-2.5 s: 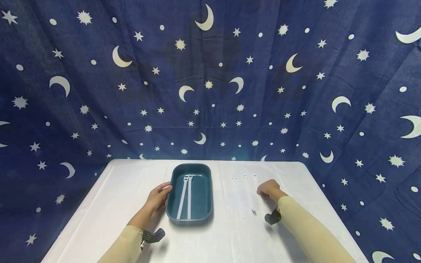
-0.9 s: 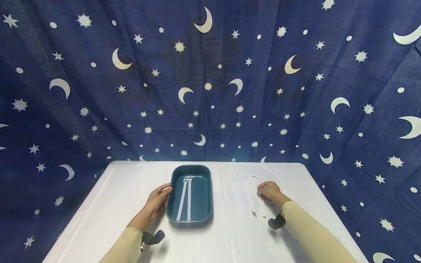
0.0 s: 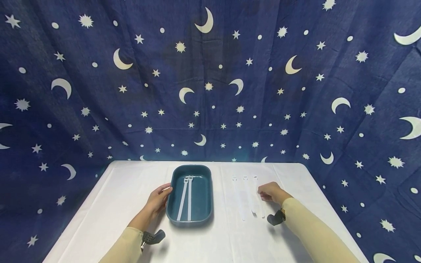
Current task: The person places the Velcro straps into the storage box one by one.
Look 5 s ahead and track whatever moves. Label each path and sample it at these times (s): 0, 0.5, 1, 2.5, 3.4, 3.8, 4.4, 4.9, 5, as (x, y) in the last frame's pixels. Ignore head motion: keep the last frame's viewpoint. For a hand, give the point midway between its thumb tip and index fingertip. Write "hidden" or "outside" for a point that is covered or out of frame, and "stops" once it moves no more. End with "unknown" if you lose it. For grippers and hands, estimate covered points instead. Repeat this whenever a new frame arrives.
white Velcro strap with buckle: (259, 197) (258, 195) (258, 195) (243, 192) (227, 192) (220, 190) (209, 190) (202, 188) (201, 188)
right hand: (262, 194) (263, 194) (262, 192) (245, 191) (228, 189) (221, 188) (210, 187) (203, 185) (202, 184)

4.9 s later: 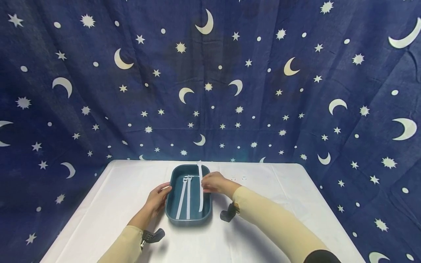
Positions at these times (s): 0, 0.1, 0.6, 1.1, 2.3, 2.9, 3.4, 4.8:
white Velcro strap with buckle: (201, 187) (200, 187) (197, 188) (195, 186) (191, 195) stops
right hand: (203, 184) (201, 184) (198, 184) (195, 188) (194, 195) (193, 196) (195, 185) (250, 191)

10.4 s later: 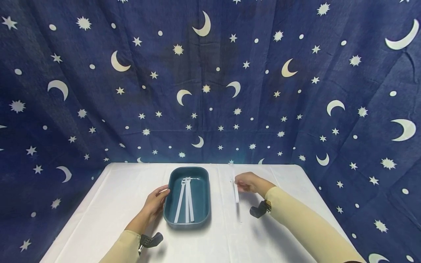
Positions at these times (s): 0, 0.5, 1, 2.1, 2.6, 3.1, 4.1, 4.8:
white Velcro strap with buckle: (235, 186) (223, 186) (212, 186) (194, 191) (192, 194) (191, 196) (189, 199) (191, 202)
right hand: (237, 183) (225, 184) (213, 184) (196, 189) (195, 192) unknown

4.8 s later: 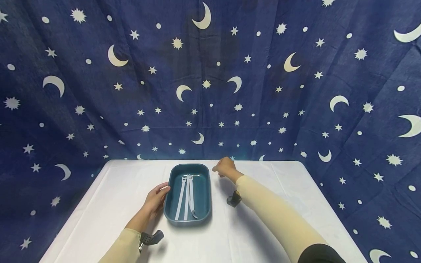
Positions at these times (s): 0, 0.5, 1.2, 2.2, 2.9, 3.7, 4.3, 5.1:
white Velcro strap with buckle: (238, 208) (238, 208) (238, 208) (243, 199) (241, 199) (241, 196) (239, 196) (236, 190)
right hand: (216, 172) (239, 182) (240, 192) (240, 193) (239, 193) (238, 192) (238, 191) (232, 183)

